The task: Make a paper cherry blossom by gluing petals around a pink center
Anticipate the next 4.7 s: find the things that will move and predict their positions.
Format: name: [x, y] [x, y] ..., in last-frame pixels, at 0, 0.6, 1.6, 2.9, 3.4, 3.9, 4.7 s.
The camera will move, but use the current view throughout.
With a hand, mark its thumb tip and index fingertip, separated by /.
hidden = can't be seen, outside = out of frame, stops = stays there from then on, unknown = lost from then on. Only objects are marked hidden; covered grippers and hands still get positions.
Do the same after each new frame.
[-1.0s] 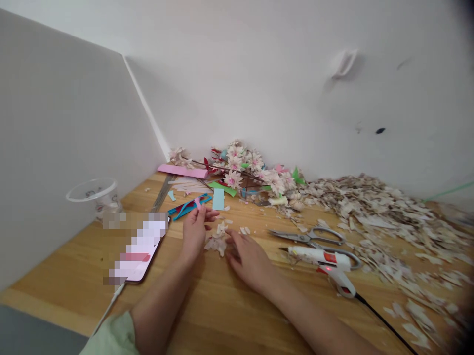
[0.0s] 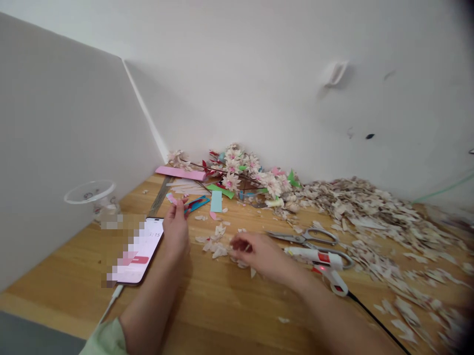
pink paper flower center: [171, 198] [188, 200] [200, 204] [223, 221] [223, 219] [222, 218] [226, 221]
left hand: [182, 196]/[185, 199] [200, 200]/[202, 205] [212, 204]/[211, 211] [239, 233]/[229, 235] [243, 234]/[230, 233] [238, 235]/[229, 230] [234, 237]/[230, 233]
right hand: [233, 254]/[228, 250] [236, 235]/[222, 228] [245, 243]/[239, 232] [250, 238]/[247, 231] [258, 238]/[254, 225] [202, 279]/[185, 266] unknown

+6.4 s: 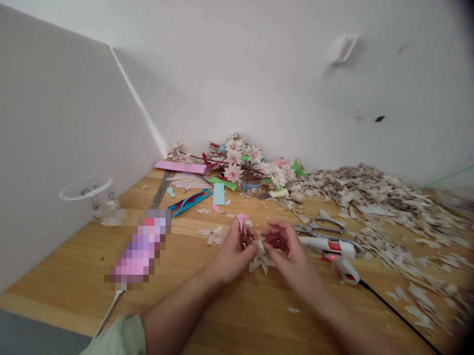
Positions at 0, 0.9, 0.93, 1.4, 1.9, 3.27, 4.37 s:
pink paper flower center: [241, 220] [250, 227] [248, 226] [245, 224] [241, 222] [227, 215] [231, 217]
white hot glue gun: [330, 248] [330, 248] [330, 248] [330, 248] [330, 248] [319, 233] [304, 256]
left hand: [259, 244]/[250, 237] [264, 256]/[256, 245] [265, 255]/[255, 244] [266, 250]/[253, 242] [269, 247]/[250, 238] [259, 231]/[236, 226] [261, 236]/[236, 228]
right hand: [264, 239]/[268, 225] [264, 257]/[267, 241] [264, 257]/[267, 241] [261, 254]/[268, 240] [266, 247]/[273, 240] [300, 245]/[298, 239] [291, 258]/[305, 270]

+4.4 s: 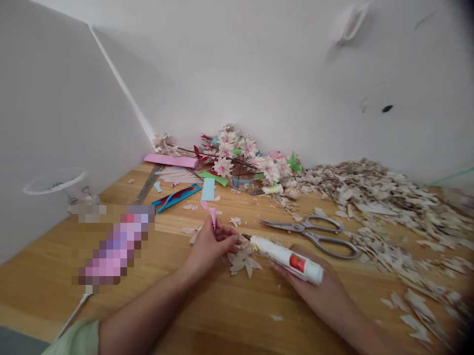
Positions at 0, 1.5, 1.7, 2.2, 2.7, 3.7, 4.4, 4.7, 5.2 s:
pink paper flower center: [213, 215] [214, 215] [215, 215] [217, 217] [232, 227] [273, 242] [259, 251] stops
white hot glue gun: [289, 260] [287, 258] [287, 258] [292, 242] stops
small whitish petal: [242, 240] [242, 238] [241, 238] [244, 241] [256, 263] [248, 248] [250, 253] [247, 254] [247, 250]
left hand: [245, 236]/[219, 226] [244, 237]/[220, 227] [244, 238]/[220, 227] [247, 241]/[222, 229] [262, 265]/[237, 248] [249, 246]/[231, 232] [253, 255]/[236, 240] [252, 254]/[236, 241] [244, 247]/[237, 240]
right hand: [275, 261]/[290, 274] [276, 260]/[285, 269] [277, 259]/[287, 269] [282, 248]/[284, 240] [311, 231]/[318, 221] [278, 248]/[278, 240] [266, 260]/[262, 261] [265, 263]/[258, 263] [262, 262]/[260, 263]

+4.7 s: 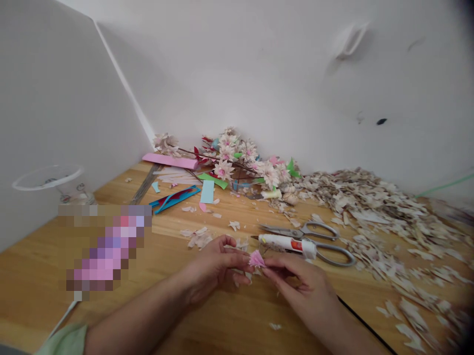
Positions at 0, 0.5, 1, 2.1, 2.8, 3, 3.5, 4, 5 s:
pink paper flower center: [256, 260] [256, 257] [259, 253] [254, 257] [250, 258] [246, 264] [250, 270] [236, 291] [230, 304]
small whitish petal: [248, 259] [248, 256] [248, 251] [245, 250] [161, 230] hidden hidden hidden hidden
left hand: [253, 260]/[237, 246] [245, 252]/[237, 245] [247, 249]/[231, 239] [242, 245]/[220, 235] [145, 237]/[116, 232] unknown
right hand: [266, 269]/[259, 269] [262, 268]/[260, 269] [263, 267]/[259, 267] [258, 270]/[255, 273] [254, 272]/[252, 271] [253, 280]/[250, 276] [247, 281]/[248, 278] [244, 298]/[241, 298] [239, 312]/[237, 308]

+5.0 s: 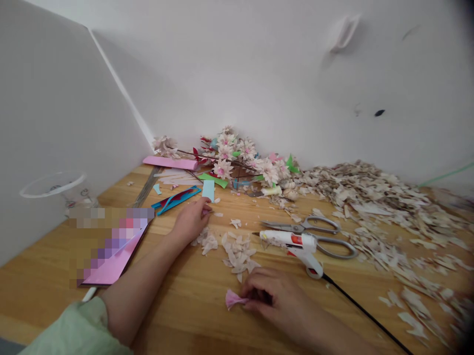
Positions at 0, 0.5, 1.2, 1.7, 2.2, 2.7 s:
left hand: [206, 214]/[211, 204] [206, 214]/[215, 207] [187, 234]/[204, 233] [197, 218]/[209, 204] [214, 222]/[224, 205] [232, 221]/[244, 213]
right hand: [243, 306]/[241, 303] [247, 302]/[245, 288] [317, 258]/[310, 218] [291, 259]/[287, 252] unknown

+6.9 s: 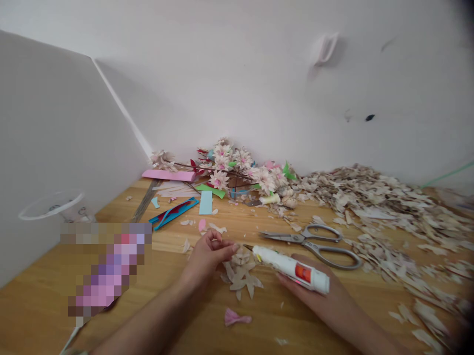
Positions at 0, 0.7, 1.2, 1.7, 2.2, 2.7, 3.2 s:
pink paper flower center: [235, 318] [235, 318] [235, 318] [235, 318] [235, 318] [233, 326] [258, 288]
white hot glue gun: [294, 270] [296, 272] [298, 272] [300, 261] [289, 250] stops
right hand: [280, 270]/[292, 284] [280, 274]/[293, 286] [284, 275]/[293, 285] [286, 267]/[285, 264] [292, 251]/[298, 232] [249, 321]/[244, 325] [272, 290]/[259, 287]

